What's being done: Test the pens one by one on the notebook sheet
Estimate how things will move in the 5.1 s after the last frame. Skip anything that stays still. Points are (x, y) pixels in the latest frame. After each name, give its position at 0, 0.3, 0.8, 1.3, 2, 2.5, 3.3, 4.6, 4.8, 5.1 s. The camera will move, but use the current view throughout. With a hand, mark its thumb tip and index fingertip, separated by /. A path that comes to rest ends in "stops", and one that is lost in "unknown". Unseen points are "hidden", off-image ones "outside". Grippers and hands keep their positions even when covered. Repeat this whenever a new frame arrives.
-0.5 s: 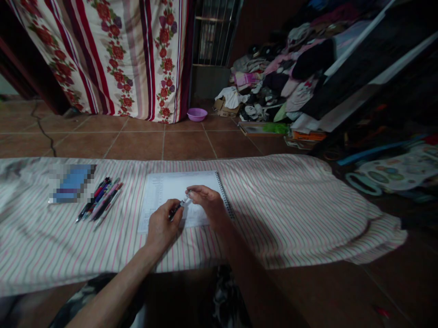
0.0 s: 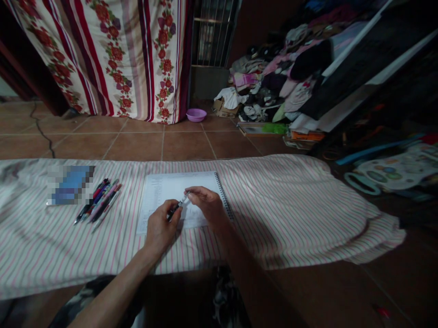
small silver pen tip: (185, 193) (190, 193) (194, 191) (192, 192) (186, 196) stops
right hand: (188, 195)/(186, 191) (193, 190)/(190, 188) (197, 187)/(199, 184) (195, 190)/(196, 189) (187, 196)/(186, 197) (191, 193)/(190, 194) (187, 196)/(186, 197) (191, 193)/(189, 188) stops

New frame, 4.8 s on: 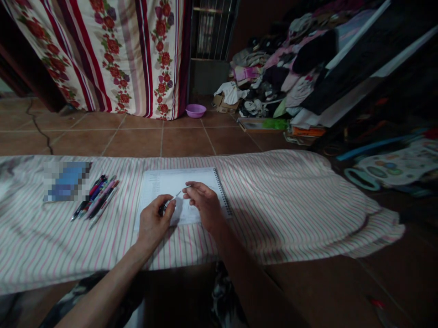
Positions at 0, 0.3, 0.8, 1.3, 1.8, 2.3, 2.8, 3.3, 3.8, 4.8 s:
right hand: (188, 188)/(186, 185) (186, 189)/(184, 186) (188, 188)/(185, 184) (193, 185)/(193, 183) (192, 187)/(191, 184) (189, 184)/(190, 187) (191, 183)/(191, 184) (189, 187)/(186, 185) (188, 191)/(184, 189) (189, 195)/(181, 194)

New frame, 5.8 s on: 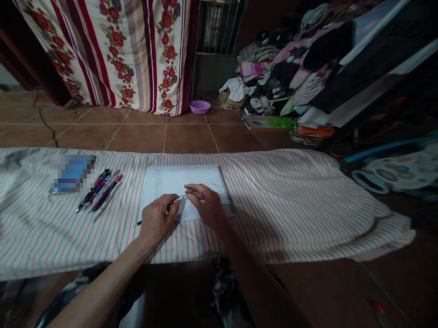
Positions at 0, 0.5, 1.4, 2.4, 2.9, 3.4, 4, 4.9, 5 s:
small silver pen tip: (187, 192) (186, 192) (199, 183) (211, 179) (203, 184) (194, 185) (191, 187) (189, 189) (188, 189)
right hand: (189, 195)/(184, 188) (188, 194)/(185, 185) (200, 187)/(198, 180) (216, 182)/(209, 178) (205, 183)/(205, 182) (196, 186)/(196, 182) (194, 189)/(191, 185) stops

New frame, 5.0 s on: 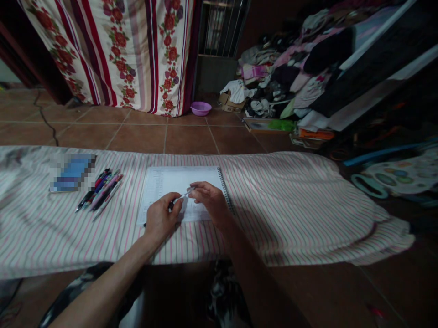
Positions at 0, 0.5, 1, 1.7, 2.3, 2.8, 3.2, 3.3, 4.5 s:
right hand: (191, 192)/(191, 186) (190, 194)/(188, 189) (189, 195)/(187, 189) (189, 196)/(188, 193) (188, 196)/(189, 199) (190, 194)/(190, 202) (192, 197)/(188, 190) stops

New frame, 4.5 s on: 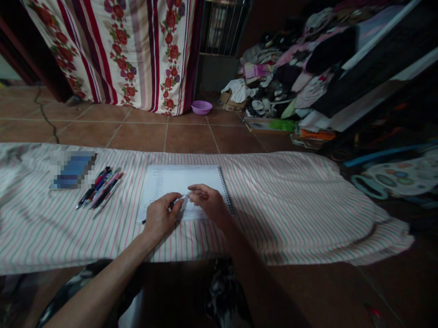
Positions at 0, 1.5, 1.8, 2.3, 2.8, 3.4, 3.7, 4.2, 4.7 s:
black and silver pen: (172, 203) (175, 238) (151, 321) outside outside outside outside outside outside
small silver pen tip: (190, 193) (188, 235) (171, 319) outside outside outside outside outside outside
left hand: (181, 200)/(182, 198) (186, 240)/(196, 227) (175, 323)/(172, 297) outside outside outside outside outside outside
right hand: (190, 196)/(188, 191) (191, 233)/(188, 226) outside/(175, 301) unknown

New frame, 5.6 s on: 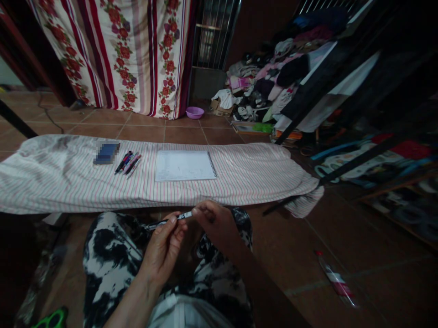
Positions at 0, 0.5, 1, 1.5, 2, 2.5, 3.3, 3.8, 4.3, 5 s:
right hand: (195, 210)/(195, 215) (195, 210)/(191, 214) (196, 213)/(192, 206) (196, 213)/(191, 210) (196, 213)/(193, 211) (196, 214)/(192, 213) (195, 207)/(202, 224) (197, 213)/(192, 210) (195, 212)/(193, 204) (195, 211)/(192, 212)

